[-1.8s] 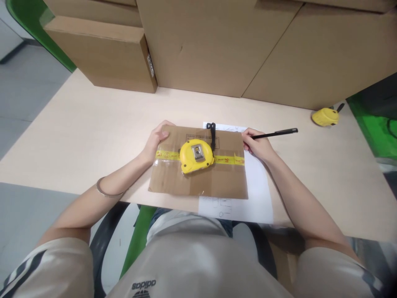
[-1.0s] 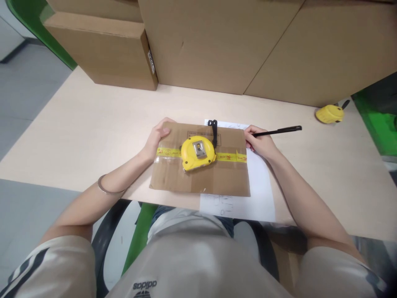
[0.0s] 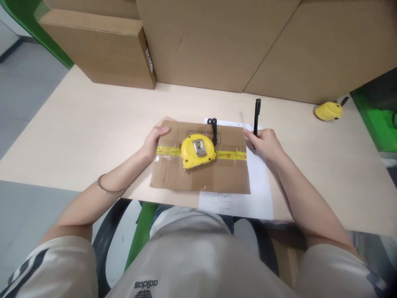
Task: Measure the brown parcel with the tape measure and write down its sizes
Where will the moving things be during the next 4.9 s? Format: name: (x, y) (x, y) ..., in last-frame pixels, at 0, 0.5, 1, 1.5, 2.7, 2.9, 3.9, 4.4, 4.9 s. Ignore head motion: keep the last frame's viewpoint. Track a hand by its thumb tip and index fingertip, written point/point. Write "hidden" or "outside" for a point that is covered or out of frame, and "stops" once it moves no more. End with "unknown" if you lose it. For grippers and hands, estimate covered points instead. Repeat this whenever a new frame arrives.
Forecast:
yellow tape measure with black strap: (198, 151) (198, 151) (200, 155) (168, 141) (165, 137) (195, 133) (222, 105) (226, 187) (264, 145)
black pen: (256, 123) (233, 125) stops
left hand: (170, 127)/(174, 128) (168, 128)/(171, 119) (150, 123)/(177, 135) (138, 122)/(176, 130) (141, 120)/(174, 127) (158, 135)/(169, 126) (215, 214)/(228, 191) (209, 222)/(214, 201) (151, 126)/(180, 131)
right hand: (240, 130)/(254, 147) (246, 122)/(253, 132) (198, 172)/(194, 143) (163, 155)/(154, 129) (164, 144)/(152, 131) (197, 146)/(180, 129) (220, 111)/(210, 105) (234, 187)/(221, 186) (263, 150)/(261, 144)

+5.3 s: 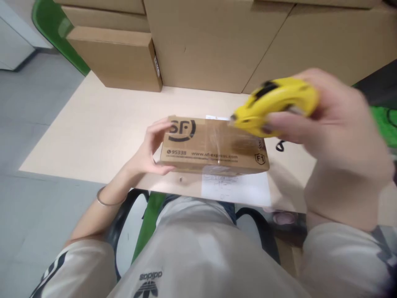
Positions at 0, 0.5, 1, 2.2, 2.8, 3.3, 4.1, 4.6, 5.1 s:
brown cardboard parcel with yellow tape: (214, 145) (216, 146) (215, 145) (204, 151) (202, 146) stops
yellow tape measure with black strap: (275, 106) (223, 123) (302, 123) (207, 137) stops
black pen: (233, 117) (233, 117) (233, 117) (233, 117) (257, 117) (271, 134) (274, 136) (269, 126) (268, 132)
left hand: (174, 176)/(167, 123) (173, 176)/(171, 132) (173, 175)/(171, 132) (173, 124)/(178, 127) (174, 114)/(176, 121) stops
right hand: (260, 117)/(269, 105) (216, 138)/(229, 127) (286, 140)/(291, 126) (232, 99)/(231, 109) (244, 132)/(249, 139) (236, 143)/(245, 142) (235, 146)/(248, 144) (236, 145)/(248, 146) (237, 146)/(246, 147)

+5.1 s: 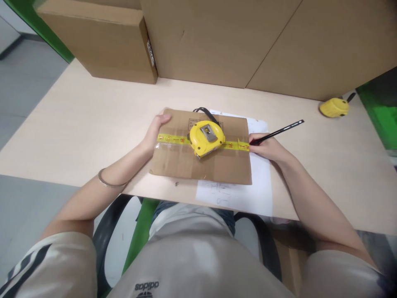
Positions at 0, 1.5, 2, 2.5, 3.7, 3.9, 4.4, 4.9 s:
yellow tape measure with black strap: (207, 137) (207, 137) (207, 137) (207, 137) (204, 145) (198, 148) (171, 121) (244, 130)
left hand: (170, 112)/(172, 117) (170, 112)/(174, 117) (170, 112)/(173, 117) (170, 111)/(174, 118) (161, 108)/(178, 120) (161, 109)/(179, 120) (145, 100)/(180, 120) (170, 127)/(178, 121)
right hand: (240, 148)/(249, 149) (238, 146)/(247, 147) (239, 143)/(249, 145) (239, 141)/(248, 144) (207, 158)/(196, 133) (205, 163)/(194, 138) (168, 136)/(161, 114) (232, 146)/(233, 128)

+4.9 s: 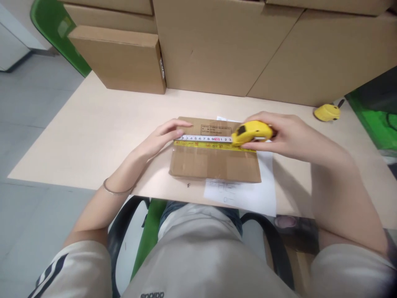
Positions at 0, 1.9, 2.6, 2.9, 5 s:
brown cardboard parcel with yellow tape: (215, 150) (215, 150) (215, 150) (211, 146) (222, 146)
yellow tape measure with black strap: (252, 133) (237, 101) (269, 147) (268, 139) (225, 112)
left hand: (184, 132)/(190, 126) (227, 199)/(236, 180) (207, 180)/(205, 149) (181, 119)/(195, 127) (185, 177)/(172, 118)
right hand: (243, 147)/(242, 132) (232, 111)/(225, 102) (268, 163)/(264, 149) (272, 130)/(267, 140) (219, 135)/(230, 120)

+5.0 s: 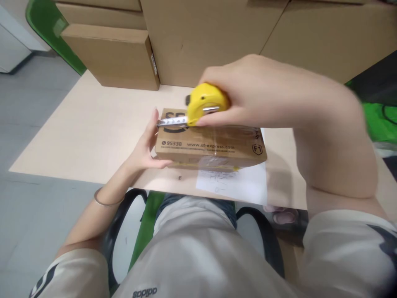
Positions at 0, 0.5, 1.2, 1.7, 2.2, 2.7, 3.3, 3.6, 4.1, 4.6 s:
brown cardboard parcel with yellow tape: (211, 139) (205, 151) (198, 148) stops
yellow tape measure with black strap: (207, 103) (200, 95) (196, 143) stops
black pen: hidden hidden (227, 117) (265, 102) (264, 127) (266, 125) stops
left hand: (173, 169)/(158, 110) (170, 121)/(178, 116) (169, 125)/(175, 117) (172, 125)/(176, 118) stops
right hand: (198, 124)/(210, 110) (179, 94)/(176, 81) (239, 112)/(243, 120) (244, 119)/(247, 125) (228, 137)/(240, 133) stops

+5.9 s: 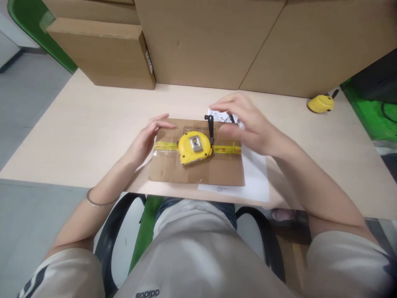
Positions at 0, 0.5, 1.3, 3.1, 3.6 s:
yellow tape measure with black strap: (195, 147) (171, 131) (268, 141) (216, 100) (223, 168)
left hand: (155, 122)/(171, 128) (136, 113)/(166, 122) (166, 137)/(173, 127) (208, 207)/(218, 185) (209, 211)/(210, 183)
right hand: (216, 128)/(209, 116) (168, 147)/(158, 114) (254, 154)/(261, 135) (215, 113)/(200, 101) (225, 172)/(209, 169)

